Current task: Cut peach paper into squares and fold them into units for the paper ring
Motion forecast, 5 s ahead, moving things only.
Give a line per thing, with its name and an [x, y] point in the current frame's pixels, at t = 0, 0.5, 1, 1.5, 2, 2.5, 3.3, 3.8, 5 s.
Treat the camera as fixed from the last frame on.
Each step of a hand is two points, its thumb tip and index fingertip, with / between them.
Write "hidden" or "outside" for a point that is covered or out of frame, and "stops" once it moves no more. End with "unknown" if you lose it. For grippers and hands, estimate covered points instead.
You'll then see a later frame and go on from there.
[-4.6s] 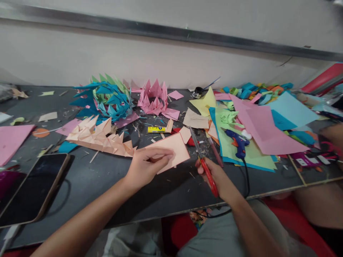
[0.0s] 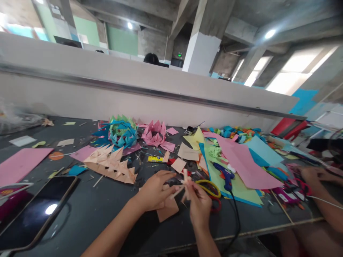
stack of peach paper squares: [166, 206] [164, 203] [168, 198] [169, 198] [169, 196] [171, 195] [168, 198] [172, 196] [172, 196]
blue hot glue gun: [226, 175] [226, 175] [226, 175] [226, 175] [226, 175] [226, 175] [226, 175] [226, 175] [248, 195]
left hand: [177, 188]/[178, 177] [161, 209]/[161, 185] [161, 200]/[163, 185] [164, 195]/[171, 190] [170, 187]/[174, 184] [159, 173]/[167, 166] [160, 175]/[162, 175] [167, 195]/[161, 187] [167, 195]/[163, 184]

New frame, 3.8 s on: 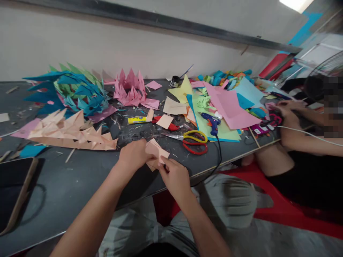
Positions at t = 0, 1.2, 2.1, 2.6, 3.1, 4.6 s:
stack of peach paper squares: [156, 154] [156, 154] [158, 155] [169, 142] [168, 147] [156, 143]
blue hot glue gun: [212, 122] [227, 137] [211, 119] [203, 120] stops
left hand: [153, 154]/[145, 148] [152, 154]/[147, 145] [152, 149]/[150, 150] [162, 141]/[158, 143] [166, 153]/[170, 147] [149, 136]/[150, 137]
right hand: [161, 163]/[160, 157] [243, 155]/[242, 154] [215, 126]/[215, 126] [184, 140]/[182, 131] [181, 140]/[179, 138] [181, 176]/[175, 176]

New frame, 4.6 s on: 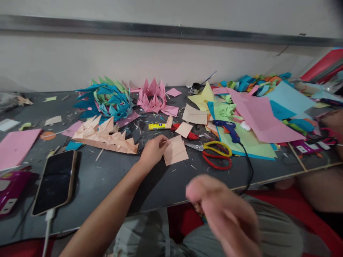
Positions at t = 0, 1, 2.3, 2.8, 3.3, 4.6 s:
single peach paper square: hidden [173, 144] [174, 146] [172, 165] [170, 170] [175, 176]
left hand: [169, 143]/[169, 143] [170, 148]/[163, 133] [169, 145]/[167, 146] [166, 163]/[164, 166] [164, 170]/[166, 171] [162, 173]/[167, 170]
right hand: [205, 194]/[198, 192] [182, 144]/[184, 143] [181, 143]/[183, 142] [180, 161]/[181, 163] [181, 166]/[181, 167] [189, 169]/[184, 168]

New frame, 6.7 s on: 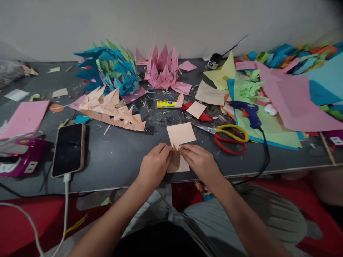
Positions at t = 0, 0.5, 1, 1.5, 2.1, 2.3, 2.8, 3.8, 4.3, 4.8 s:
single peach paper square: [177, 160] [178, 160] [177, 161] [178, 161] [179, 161] [176, 161] [180, 160] [185, 158] stops
left hand: [171, 151]/[171, 153] [168, 156]/[172, 151] [168, 157]/[172, 153] [171, 157]/[175, 153] [174, 167]/[176, 152] [173, 175]/[175, 153] [174, 168]/[173, 158] [175, 149]/[175, 152] [175, 150]/[175, 149] [179, 156]/[181, 154]
right hand: [183, 154]/[177, 151] [184, 156]/[176, 152] [184, 155]/[176, 153] [182, 155]/[176, 152] [183, 155]/[176, 148] [180, 155]/[175, 145] [186, 160]/[184, 150] [186, 150]/[189, 154] [188, 147]/[188, 147] [192, 154]/[184, 153]

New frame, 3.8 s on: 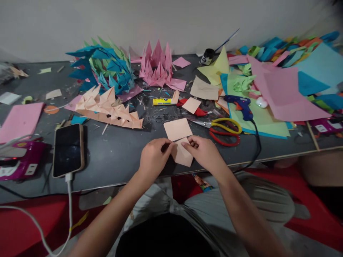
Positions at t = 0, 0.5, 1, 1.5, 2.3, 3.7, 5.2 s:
left hand: [172, 144]/[172, 147] [173, 145]/[172, 144] [177, 150]/[178, 148] [178, 154]/[180, 151] [177, 154]/[180, 151] [177, 153]/[180, 149] [187, 164]/[182, 149]
right hand: [183, 144]/[186, 148] [185, 142]/[185, 141] [189, 148]/[182, 147] [189, 149]/[183, 150] [188, 149]/[184, 149] [187, 149]/[182, 149] [190, 147]/[184, 147]

